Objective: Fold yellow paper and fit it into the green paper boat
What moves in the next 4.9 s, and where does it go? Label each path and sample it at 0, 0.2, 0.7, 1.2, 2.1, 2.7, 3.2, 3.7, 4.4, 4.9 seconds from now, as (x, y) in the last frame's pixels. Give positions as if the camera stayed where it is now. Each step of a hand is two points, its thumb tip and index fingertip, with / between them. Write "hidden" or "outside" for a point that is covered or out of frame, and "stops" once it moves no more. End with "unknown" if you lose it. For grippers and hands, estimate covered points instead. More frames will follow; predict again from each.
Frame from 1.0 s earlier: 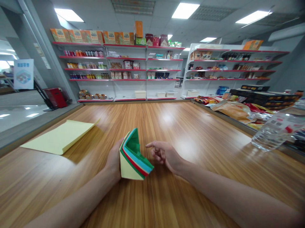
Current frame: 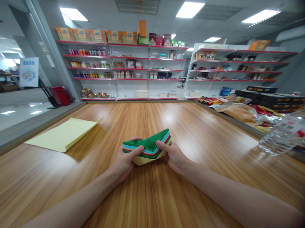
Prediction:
stack of nested colored paper boats: (147, 149) (147, 150) (151, 145) (149, 158) (151, 163) (150, 188) (152, 188) (151, 195) (156, 173) (157, 172)
left hand: (142, 146)/(140, 135) (142, 145)/(139, 135) (137, 141)/(145, 139) (149, 154)/(152, 146) (157, 164)/(152, 144) (135, 150)/(152, 155) (138, 145)/(152, 155) (139, 143)/(140, 165) (147, 154)/(165, 163) (147, 156)/(175, 189)
right hand: (157, 142)/(154, 142) (158, 141)/(154, 142) (161, 141)/(155, 138) (153, 156)/(147, 149) (151, 157)/(148, 151) (143, 189)/(136, 171) (146, 194)/(141, 173) (144, 210)/(143, 177) (157, 156)/(152, 153) (156, 154)/(154, 153)

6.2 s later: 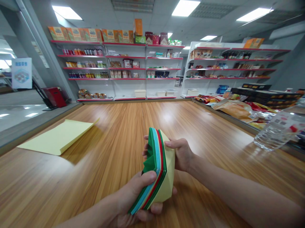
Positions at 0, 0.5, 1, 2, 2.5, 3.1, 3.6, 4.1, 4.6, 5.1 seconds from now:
stack of nested colored paper boats: (158, 171) (160, 173) (162, 174) (162, 177) (155, 182) (146, 172) (147, 169) (150, 154) (152, 144) (146, 142)
left hand: (156, 169)/(167, 175) (159, 172)/(169, 181) (160, 172)/(171, 188) (160, 172)/(172, 187) (167, 185)/(162, 172) (154, 162)/(153, 157) (155, 167)/(153, 156) (149, 164)/(147, 163) (148, 156)/(142, 144) (133, 143)/(131, 135)
right hand: (166, 144)/(148, 139) (159, 143)/(153, 146) (157, 140)/(154, 142) (157, 138)/(157, 146) (153, 144)/(152, 153) (152, 151)/(148, 152) (151, 154)/(148, 153) (149, 158)/(147, 152) (153, 150)/(152, 144) (159, 142)/(160, 128)

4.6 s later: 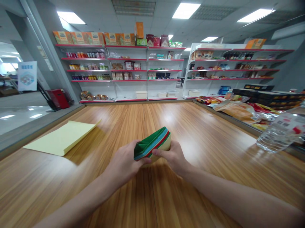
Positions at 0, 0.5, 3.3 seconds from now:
stack of nested colored paper boats: (153, 146) (147, 143) (210, 141)
left hand: (149, 157)/(143, 145) (134, 145)/(132, 136) outside
right hand: (154, 151)/(152, 145) (160, 143)/(161, 129) (221, 141)/(231, 131)

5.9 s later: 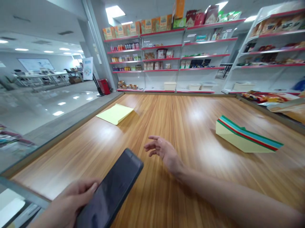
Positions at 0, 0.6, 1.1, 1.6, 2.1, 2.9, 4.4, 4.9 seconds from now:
right hand: (160, 138)/(150, 138) (165, 139)/(163, 122) (167, 128)/(164, 122) (171, 123)/(167, 126) (171, 124)/(167, 125) (168, 133)/(166, 124) (169, 131)/(166, 123) (169, 131)/(166, 123)

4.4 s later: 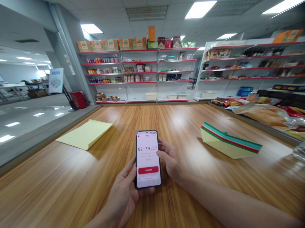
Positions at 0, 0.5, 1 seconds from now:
left hand: (140, 165)/(138, 155) (144, 167)/(139, 156) (150, 177)/(138, 154)
right hand: (156, 152)/(152, 140) (156, 151)/(151, 141) (153, 158)/(148, 143)

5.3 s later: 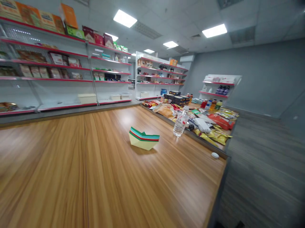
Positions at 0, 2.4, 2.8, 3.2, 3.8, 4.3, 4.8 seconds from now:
white charging cable: hidden hidden outside outside (38, 226) (23, 224) (8, 209)

